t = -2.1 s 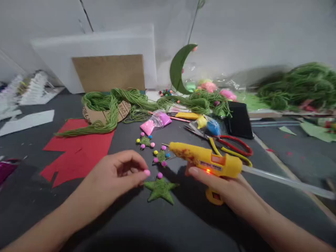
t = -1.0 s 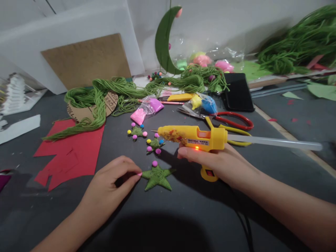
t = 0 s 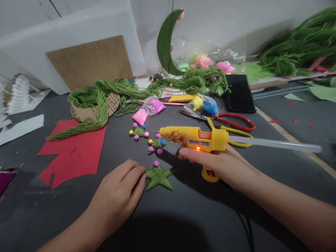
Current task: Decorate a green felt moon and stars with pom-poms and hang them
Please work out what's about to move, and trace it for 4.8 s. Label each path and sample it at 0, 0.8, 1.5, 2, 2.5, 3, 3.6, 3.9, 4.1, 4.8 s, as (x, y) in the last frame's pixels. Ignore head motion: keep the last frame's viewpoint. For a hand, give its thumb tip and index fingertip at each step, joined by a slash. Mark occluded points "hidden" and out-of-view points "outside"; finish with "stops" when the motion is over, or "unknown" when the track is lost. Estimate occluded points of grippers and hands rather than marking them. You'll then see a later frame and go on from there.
yellow hot glue gun: (200, 140) (201, 140) (228, 111) (233, 112) (233, 113) (214, 154) (205, 165) stops
blue pom-pom: hidden hidden (175, 134) (161, 142) (148, 150) (135, 158) stops
left hand: (143, 174)/(146, 173) (141, 175)/(144, 165) (150, 163)/(155, 159) (174, 135)/(175, 136) (177, 135)/(175, 138) (136, 158)/(138, 155) (136, 156)/(139, 150) (136, 158)/(137, 154) (137, 161)/(137, 157) (137, 158)/(138, 156)
right hand: (182, 153)/(179, 150) (181, 150)/(177, 147) (204, 120)/(206, 129) (208, 122)/(206, 131) (207, 123)/(205, 131) (186, 167)/(177, 162) (179, 178)/(168, 169) (179, 177)/(167, 168) (179, 178)/(166, 168) (177, 178)/(169, 167)

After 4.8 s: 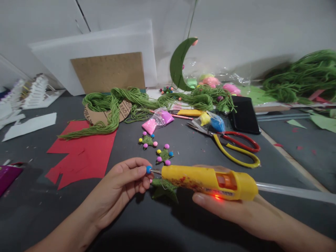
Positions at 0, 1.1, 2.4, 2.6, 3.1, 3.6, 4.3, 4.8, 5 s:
yellow hot glue gun: (217, 183) (217, 160) (215, 159) (214, 159) (219, 155) (216, 145) (220, 148) stops
blue pom-pom: (149, 169) (152, 195) (156, 196) (157, 197) (156, 196) (156, 199) (156, 199) (156, 197) (157, 199)
left hand: (150, 168)/(150, 166) (149, 195)/(155, 194) (150, 199)/(161, 192) (150, 199)/(160, 193) (146, 197)/(153, 192) (138, 189)/(146, 188) (138, 188)/(144, 186) (150, 199)/(156, 189) (155, 201)/(157, 190)
right hand: (190, 193)/(180, 181) (194, 163)/(181, 148) (195, 167)/(189, 165) (194, 167)/(190, 166) (199, 161)/(192, 163) (196, 153)/(193, 159) (200, 155)/(196, 160) stops

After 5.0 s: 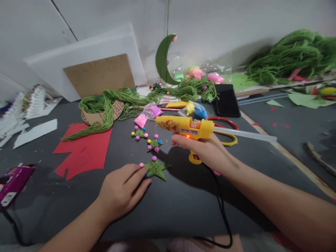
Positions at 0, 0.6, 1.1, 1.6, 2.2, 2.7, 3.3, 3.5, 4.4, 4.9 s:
yellow hot glue gun: (188, 129) (188, 130) (188, 131) (190, 130) (188, 126) (185, 130) (186, 131) (186, 131) (210, 114) (210, 116)
blue pom-pom: (146, 176) hidden hidden (144, 174) (140, 170) (141, 171) stops
left hand: (146, 179)/(147, 169) (147, 177)/(149, 170) (148, 179)/(147, 169) (143, 177)/(146, 167) (140, 175)/(138, 170) (138, 175)/(143, 173) (143, 174)/(142, 171) (143, 175)/(142, 171) (171, 184)/(173, 180) (217, 186)/(218, 184)
right hand: (173, 136)/(174, 140) (173, 138)/(170, 139) (173, 139)/(171, 142) (174, 139)/(170, 136) (173, 135)/(174, 140) (169, 137)/(170, 141) (170, 138)/(168, 138) (171, 138)/(167, 135) (190, 122)/(190, 126) (190, 125)/(190, 129)

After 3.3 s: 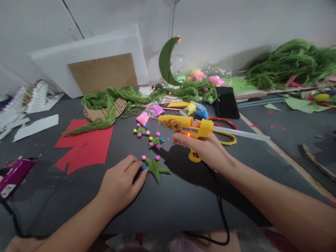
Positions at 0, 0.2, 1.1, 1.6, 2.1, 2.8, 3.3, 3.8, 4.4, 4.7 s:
yellow hot glue gun: (189, 127) (189, 128) (213, 111) (213, 114) (230, 105) (200, 133) (189, 146) stops
pink pom-pom: (216, 171) (216, 171) (216, 171) hidden hidden (144, 145) stops
left hand: (145, 169)/(144, 166) (145, 170)/(144, 167) (173, 179)/(175, 175) (218, 182)/(218, 181) (228, 185)/(223, 184) (147, 138)/(145, 148) (143, 141)/(144, 141) (143, 143)/(143, 142) stops
right hand: (174, 134)/(171, 134) (174, 134)/(170, 132) (193, 119)/(193, 124) (193, 121)/(193, 126) (206, 113)/(204, 117) (181, 140)/(178, 143) (172, 157)/(167, 158) (171, 156)/(162, 152) (171, 156)/(166, 156) (172, 156)/(166, 156)

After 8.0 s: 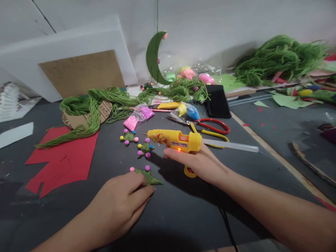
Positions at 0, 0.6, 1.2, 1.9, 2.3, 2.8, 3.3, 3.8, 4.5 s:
yellow hot glue gun: (178, 141) (178, 142) (178, 142) (185, 135) (184, 133) (184, 133) (181, 136) (172, 146) (174, 146)
pink pom-pom: hidden hidden (150, 193) (140, 182) stops
left hand: (147, 192)/(154, 190) (149, 192)/(154, 193) (144, 191)/(153, 182) (131, 185)/(130, 175) (164, 196)/(161, 186) (143, 169)/(142, 174) (115, 133)/(116, 140) (117, 138)/(121, 145) (122, 143)/(125, 146)
right hand: (165, 150)/(160, 147) (164, 150)/(158, 145) (165, 150)/(160, 147) (169, 143)/(171, 151) (169, 141)/(170, 148) (169, 141)/(170, 146) (181, 145)/(179, 142) (188, 154)/(172, 148) (191, 105)/(187, 104)

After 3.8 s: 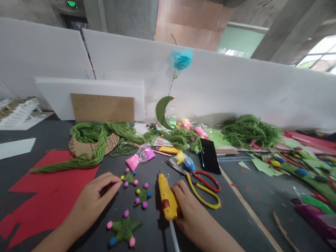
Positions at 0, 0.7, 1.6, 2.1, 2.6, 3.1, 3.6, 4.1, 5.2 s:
small plastic bag of yellow clay: (180, 158) (181, 159) hidden hidden hidden (178, 154) (130, 188) (128, 187) (125, 196)
left hand: (121, 183)/(121, 189) (125, 191)/(125, 192) (117, 180)/(119, 185) (118, 183)/(121, 189) (120, 186)/(123, 191) (122, 189)/(124, 194) (124, 193)/(135, 179) (125, 194)/(124, 179) (122, 212)/(120, 234)
right hand: (182, 212)/(168, 201) (188, 162)/(185, 159) (170, 160)/(168, 160) (173, 159)/(173, 155) (177, 163)/(175, 161) (178, 158)/(177, 149) (130, 203)/(128, 190) (139, 196)/(143, 203) (142, 213)/(126, 215)

